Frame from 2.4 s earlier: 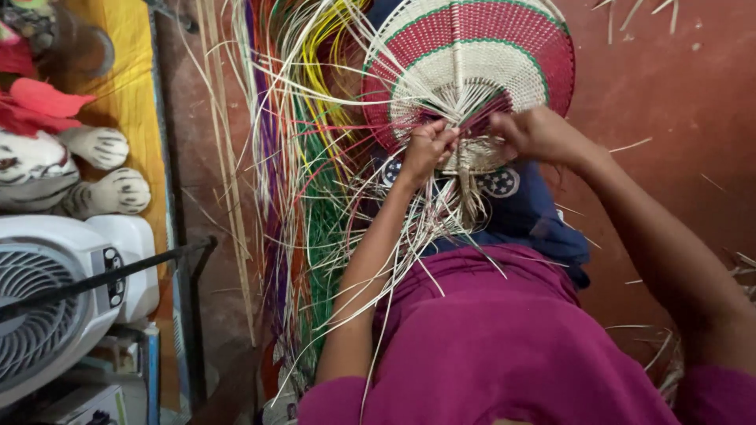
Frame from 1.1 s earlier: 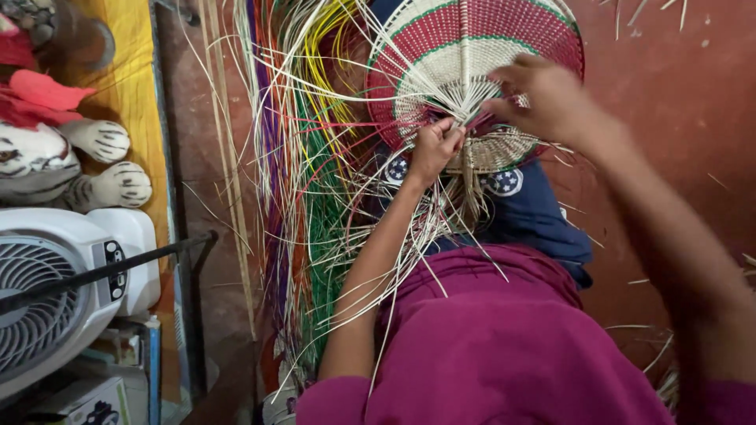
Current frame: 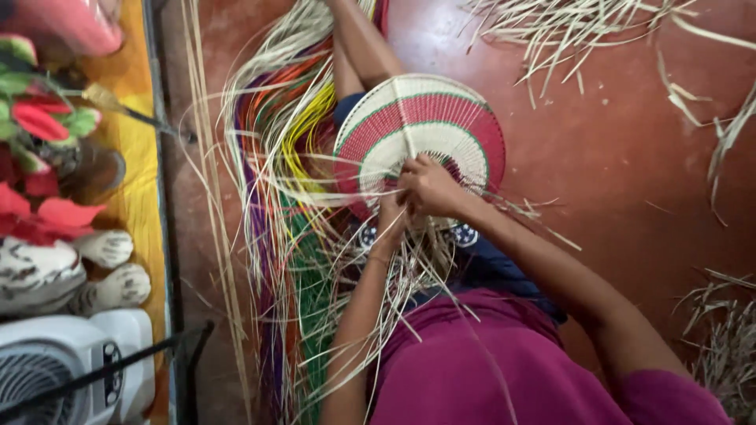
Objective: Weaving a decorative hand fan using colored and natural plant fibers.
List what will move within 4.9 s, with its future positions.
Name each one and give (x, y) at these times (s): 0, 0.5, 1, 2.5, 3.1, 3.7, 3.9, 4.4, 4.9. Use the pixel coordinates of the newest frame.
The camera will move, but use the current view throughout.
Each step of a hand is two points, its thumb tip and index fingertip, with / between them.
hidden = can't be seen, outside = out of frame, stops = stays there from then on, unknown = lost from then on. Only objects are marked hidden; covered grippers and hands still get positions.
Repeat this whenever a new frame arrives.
red and cream woven hand fan: (418, 153) (420, 153) (421, 158) (421, 159) (416, 160) (416, 159) (411, 161) stops
left hand: (416, 200)/(417, 188) (419, 190)/(419, 195) (419, 189)/(419, 194) (418, 191)/(421, 199) (419, 195)/(423, 197) (418, 199)/(423, 197) (415, 202)/(420, 199) (407, 208)/(410, 209) (409, 212)/(417, 216)
right hand: (409, 199)/(401, 188) (431, 199)/(431, 193) (420, 204)/(427, 202) (417, 201)/(422, 207) (418, 204)/(420, 206) (416, 204)/(424, 210) (418, 204)/(423, 208) (419, 202)/(415, 202) (407, 213)/(405, 198)

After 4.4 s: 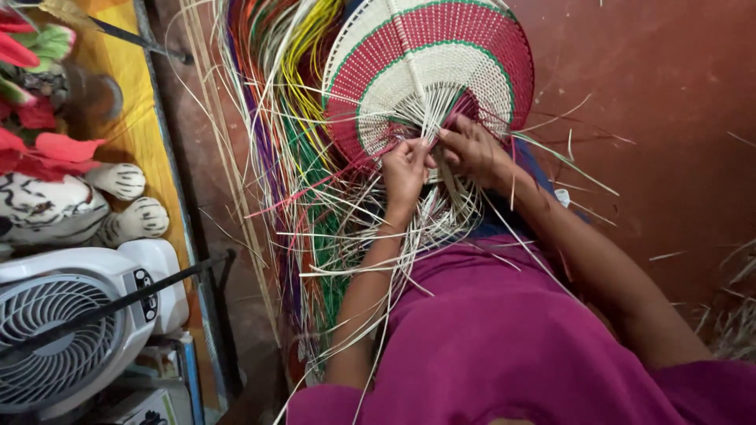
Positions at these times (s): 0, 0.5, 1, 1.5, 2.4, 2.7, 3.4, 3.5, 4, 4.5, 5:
left hand: (424, 141)/(429, 142) (427, 145)/(436, 151) (433, 170)/(436, 168) (393, 137)/(394, 125) (387, 129)/(377, 135) (395, 128)/(377, 140) (412, 138)/(399, 148) (426, 154)/(413, 162) (450, 186)/(452, 185) (409, 170)/(416, 191) (236, 241)/(238, 236)
right hand: (437, 135)/(433, 135) (423, 149)/(422, 130) (428, 144)/(429, 147) (452, 135)/(441, 140) (426, 131)/(444, 143) (429, 130)/(443, 140) (432, 131)/(429, 144) (429, 132)/(428, 145) (435, 146)/(434, 141) (436, 139)/(435, 136) (429, 135)/(440, 140)

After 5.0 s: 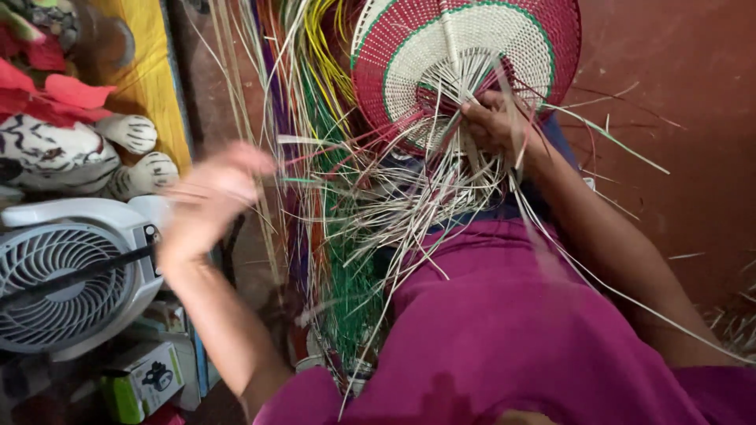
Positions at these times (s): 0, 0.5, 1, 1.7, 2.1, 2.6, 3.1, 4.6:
red and cream woven hand fan: (465, 54) (469, 55) (473, 40) (489, 45) (488, 48) (493, 48) (490, 49) (480, 48)
left hand: (252, 201)/(255, 196) (462, 137)/(449, 131) (468, 121)/(463, 122) (469, 114)/(468, 114) (473, 110)/(473, 117) (480, 118)/(477, 119) (481, 112)/(480, 116) (476, 104)/(478, 106)
right hand: (459, 106)/(469, 112) (464, 109)/(469, 111) (470, 108)/(481, 116) (480, 119)/(483, 130) (477, 120)/(482, 135) (489, 123)/(497, 134) (496, 111)/(487, 128) (502, 115)/(501, 100)

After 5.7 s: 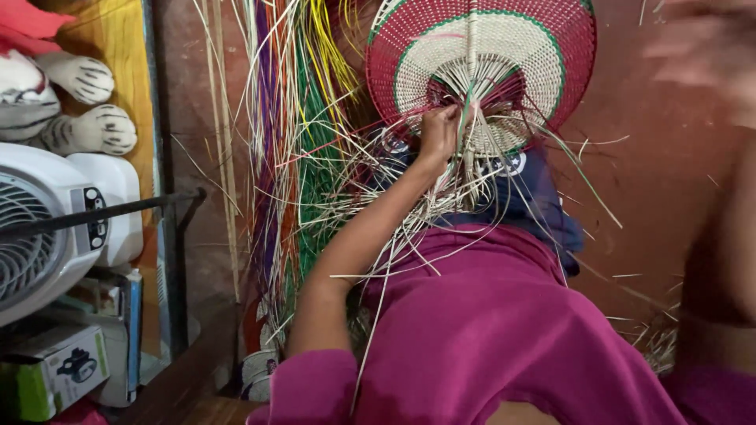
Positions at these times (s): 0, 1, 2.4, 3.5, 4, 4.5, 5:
left hand: (469, 110)/(473, 107) (480, 106)/(473, 121) (482, 97)/(473, 115) (479, 105)/(469, 123) (481, 107)/(470, 124) (481, 108)/(462, 107) (476, 108)/(465, 121)
right hand: (626, 40)/(592, 27) (517, 142)/(525, 135) (508, 161)/(512, 159) (496, 119)/(506, 135) (506, 117)/(516, 134) (497, 100)/(505, 117) (437, 177)/(437, 160)

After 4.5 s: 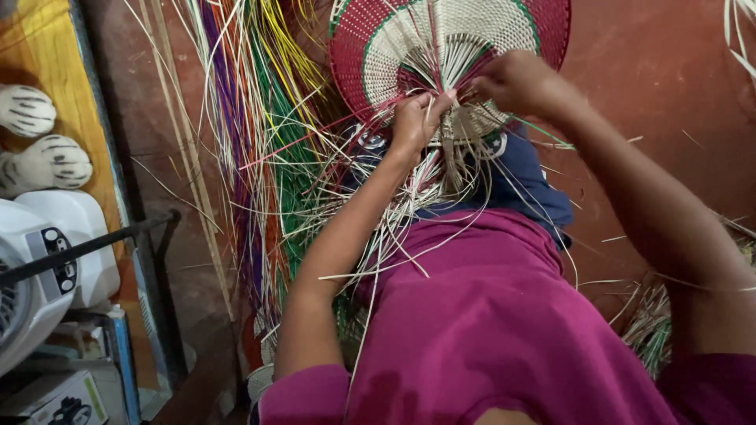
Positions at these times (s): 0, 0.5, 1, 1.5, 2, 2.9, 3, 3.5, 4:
left hand: (454, 92)/(435, 92) (449, 93)/(440, 107) (446, 102)/(436, 113) (449, 105)/(440, 114) (433, 104)/(435, 108) (453, 104)/(435, 108) (450, 105)/(433, 110) (448, 103)/(438, 110) (445, 103)/(439, 114)
right hand: (469, 82)/(480, 97) (418, 168)/(416, 150) (470, 122)/(478, 115) (499, 124)/(506, 116) (468, 117)/(465, 117) (464, 112)/(463, 99) (466, 111)/(465, 101) (458, 119)/(456, 112) (441, 123)/(445, 122)

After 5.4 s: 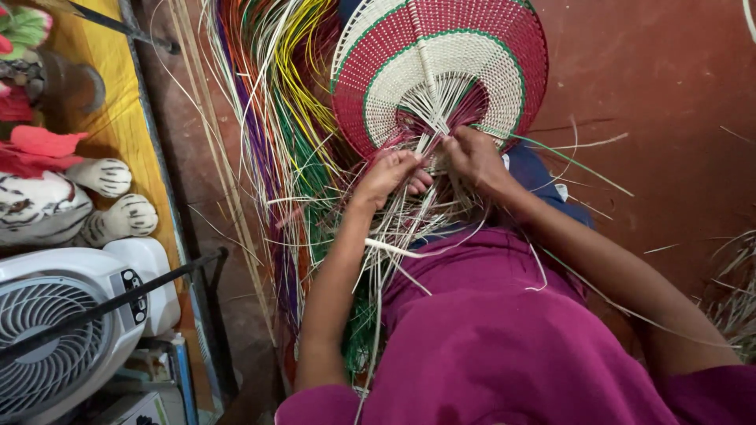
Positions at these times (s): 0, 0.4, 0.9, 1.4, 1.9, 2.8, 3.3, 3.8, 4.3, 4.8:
left hand: (422, 155)/(424, 163) (420, 142)/(424, 142) (473, 251)/(473, 253) (298, 68)/(300, 62) (545, 90)/(524, 87) (348, 237)/(352, 239) (302, 237)/(311, 247) (343, 128)/(341, 131) (413, 146)/(409, 151) (408, 135)/(402, 147)
right hand: (443, 142)/(451, 151) (435, 139)/(449, 152) (436, 140)/(447, 145) (442, 119)/(449, 148) (447, 122)/(444, 141) (432, 124)/(450, 144) (446, 124)/(451, 144) stops

